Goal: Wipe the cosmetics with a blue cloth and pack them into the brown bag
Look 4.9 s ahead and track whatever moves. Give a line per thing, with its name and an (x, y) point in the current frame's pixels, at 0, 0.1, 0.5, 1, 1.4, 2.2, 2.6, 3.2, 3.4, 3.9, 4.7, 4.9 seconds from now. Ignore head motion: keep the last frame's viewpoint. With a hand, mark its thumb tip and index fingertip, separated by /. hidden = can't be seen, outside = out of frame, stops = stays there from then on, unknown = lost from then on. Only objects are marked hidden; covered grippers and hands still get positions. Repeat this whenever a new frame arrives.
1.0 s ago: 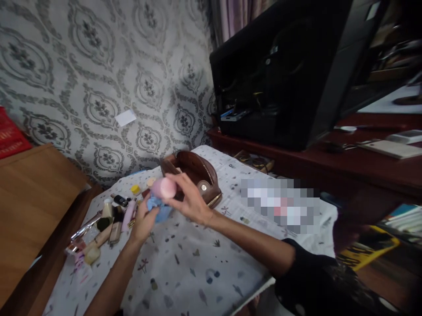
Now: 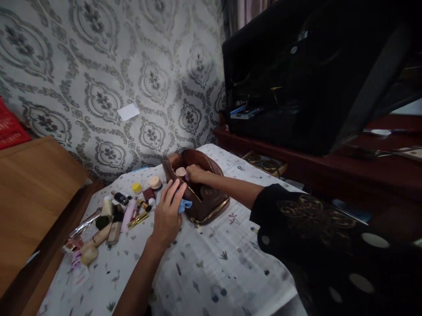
blue cloth: (185, 205) (185, 206) (185, 206) (185, 206) (184, 206) (149, 213) (153, 219) (155, 229) (166, 238) (154, 246) (157, 248) (157, 254)
red jar with gold lid: hidden hidden hidden hidden hidden (160, 213) (166, 214) (168, 230) (172, 232) (164, 237) (165, 242) (165, 243)
left hand: (173, 207)/(186, 184) (172, 207)/(186, 184) (173, 208)/(186, 184) (174, 206)/(186, 184) (173, 207)/(186, 183) (154, 215)/(147, 200) (157, 217)/(156, 208) (152, 231)/(156, 213) (165, 235)/(168, 221) (152, 228)/(153, 235) (160, 232)/(161, 233) (158, 230)/(159, 237)
right hand: (183, 179)/(186, 175) (183, 180)/(187, 177) (184, 181)/(187, 178) (182, 181)/(187, 179) (185, 166)/(187, 166) (169, 224)/(159, 211) (164, 223)/(164, 202) (161, 247)/(160, 219) (165, 250)/(164, 231) (159, 256)/(159, 230) (161, 258)/(157, 236) (160, 259)/(156, 236)

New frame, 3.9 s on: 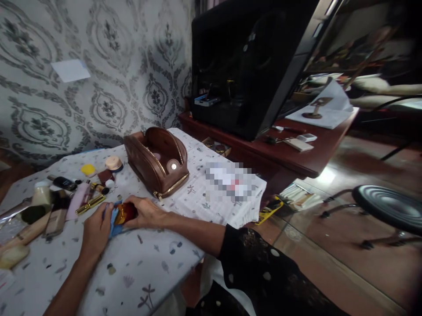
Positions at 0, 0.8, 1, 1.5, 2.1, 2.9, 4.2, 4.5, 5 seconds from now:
red jar with gold lid: (127, 212) (127, 217) (127, 218) (124, 207) (121, 209) (122, 210) (124, 202) stops
left hand: (112, 204)/(114, 212) (121, 206)/(123, 208) (120, 204)/(120, 212) (115, 210)/(116, 200) (101, 206)/(111, 201) (112, 208)/(113, 201) (118, 206)/(119, 205) (117, 205)/(113, 216) (113, 206)/(113, 193)
right hand: (120, 230)/(121, 207) (123, 231)/(119, 212) (122, 232)/(117, 212) (117, 220)/(121, 204) (121, 214)/(115, 207) (122, 207)/(119, 208) (125, 206)/(131, 196) (123, 200)/(127, 196) (122, 197)/(130, 204)

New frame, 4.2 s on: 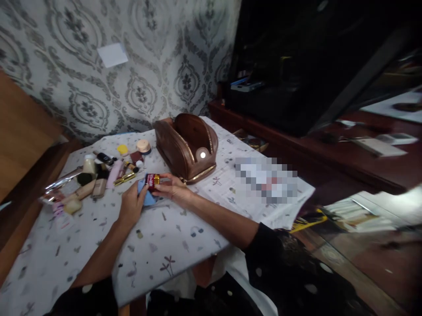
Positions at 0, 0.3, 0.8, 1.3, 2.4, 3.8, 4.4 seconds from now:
blue cloth: (146, 194) (144, 195) (143, 191) (150, 194) (140, 196) (144, 192) (139, 169)
red jar with gold lid: (153, 183) (150, 183) (149, 185) (154, 190) (149, 190) (156, 194) (157, 185)
left hand: (147, 185)/(148, 185) (147, 184)/(142, 193) (144, 184)/(144, 172) (153, 194)/(158, 182) (140, 179)/(147, 182) (153, 187)/(154, 185) (146, 165)/(146, 168)
right hand: (154, 186)/(158, 177) (152, 180)/(154, 178) (151, 177)/(157, 185) (152, 176)/(154, 191) (145, 201)/(148, 186) (149, 206)/(151, 190) (149, 193)/(154, 181)

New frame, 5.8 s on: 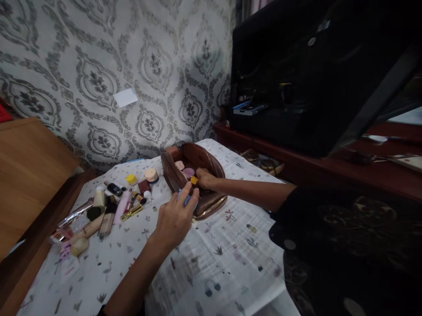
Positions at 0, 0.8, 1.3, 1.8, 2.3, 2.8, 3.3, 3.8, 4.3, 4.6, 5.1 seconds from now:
blue cloth: (185, 197) (188, 200) (188, 208) (150, 214) (161, 219) (175, 225) (163, 218) (151, 216) (111, 219) (88, 220) (109, 218)
left hand: (186, 205)/(198, 190) (186, 206)/(196, 188) (187, 212)/(193, 192) (148, 220)/(151, 209) (137, 211)/(141, 200) (179, 229)/(176, 206) (164, 224)/(162, 207) (147, 223)/(150, 208) (89, 226)/(91, 219) (86, 226)/(85, 222) (110, 220)/(107, 218)
right hand: (185, 172)/(187, 168) (196, 187)/(199, 191) (208, 205)/(205, 207) (184, 239)/(174, 239) (158, 210)/(153, 214) (170, 202)/(156, 211) (168, 202)/(153, 206) (165, 204)/(151, 210) (162, 207)/(151, 215) stops

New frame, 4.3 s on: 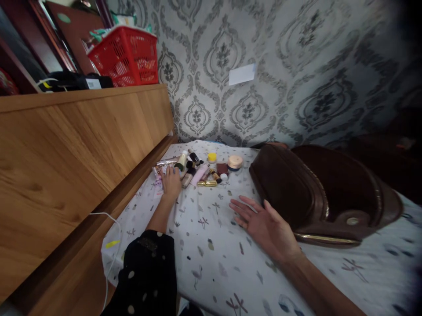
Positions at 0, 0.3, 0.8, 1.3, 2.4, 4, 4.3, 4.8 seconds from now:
blue cloth: (194, 179) (178, 170) (191, 178) (203, 185) (219, 209) (224, 202) (219, 206) (225, 209)
foundation bottle with black cap: (188, 177) (188, 177) (193, 177) (208, 182) (242, 205) (233, 214) (235, 213) (236, 215)
gold mascara tube: (207, 183) (207, 183) (207, 183) (235, 203) (244, 188) stops
left hand: (179, 175)/(179, 171) (176, 173)/(175, 170) (193, 179)/(190, 176) (206, 190)/(203, 182) (241, 202)/(235, 202) (239, 196)/(238, 201) (222, 182)/(235, 190) (240, 194)/(238, 202)
right hand: (260, 198)/(241, 198) (261, 197)/(242, 198) (260, 198)/(242, 199) (253, 200)/(238, 201) (245, 206)/(238, 201) (229, 218)/(229, 212) (233, 217)/(229, 212) (228, 225)/(229, 206)

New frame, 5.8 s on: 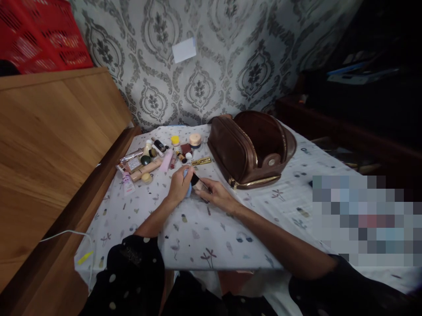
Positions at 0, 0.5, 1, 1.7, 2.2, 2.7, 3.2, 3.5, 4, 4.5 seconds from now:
blue cloth: (188, 183) (184, 168) (193, 171) (193, 171) (204, 181) (202, 183) (196, 174) (207, 185) (188, 170) (207, 186)
foundation bottle with black cap: (200, 186) (202, 181) (204, 184) (205, 180) (208, 172) (208, 171) (208, 177) (210, 171) (210, 177) (211, 173)
left hand: (194, 165)/(196, 175) (186, 164)/(179, 157) (197, 169)/(197, 164) (194, 170)/(197, 166) (202, 183)/(211, 179) (205, 184)/(209, 181) (200, 175)/(202, 169) (210, 188)/(215, 183) (194, 169)/(194, 164) (213, 189)/(215, 183)
right hand: (194, 191)/(191, 186) (203, 177)/(199, 179) (202, 179)/(198, 178) (204, 175)/(201, 176) (211, 170)/(209, 174) (210, 171)/(209, 173) (208, 171)/(207, 173) (212, 168)/(212, 177) (210, 170)/(208, 172) (212, 168)/(212, 174)

